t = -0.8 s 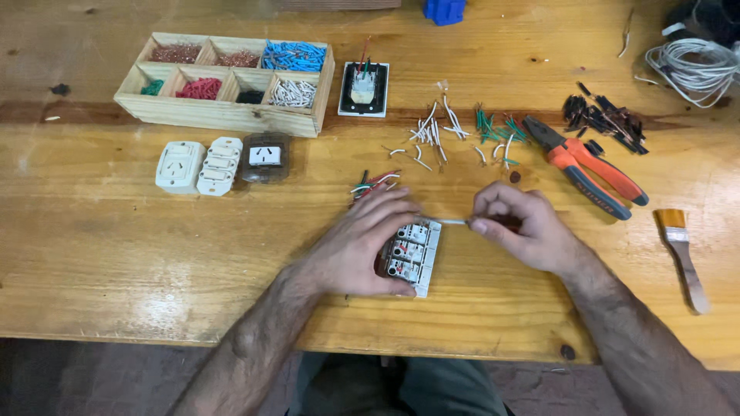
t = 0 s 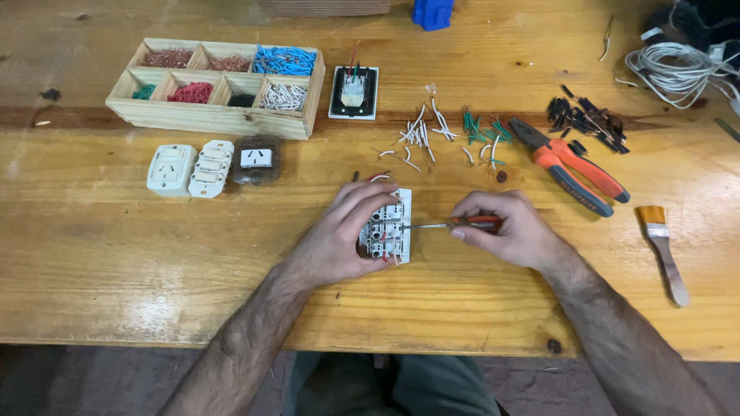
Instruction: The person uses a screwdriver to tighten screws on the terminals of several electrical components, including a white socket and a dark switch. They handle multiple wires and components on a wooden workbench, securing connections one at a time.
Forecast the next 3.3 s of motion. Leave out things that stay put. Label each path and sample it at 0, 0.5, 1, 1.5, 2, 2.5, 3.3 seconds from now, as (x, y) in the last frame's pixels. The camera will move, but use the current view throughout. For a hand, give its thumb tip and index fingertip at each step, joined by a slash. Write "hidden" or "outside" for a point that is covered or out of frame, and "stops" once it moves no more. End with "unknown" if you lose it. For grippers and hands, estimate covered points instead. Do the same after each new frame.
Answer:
right hand: (455, 231)/(455, 222) (443, 232)/(446, 222) (445, 235)/(449, 229) (446, 241)/(452, 225) stops

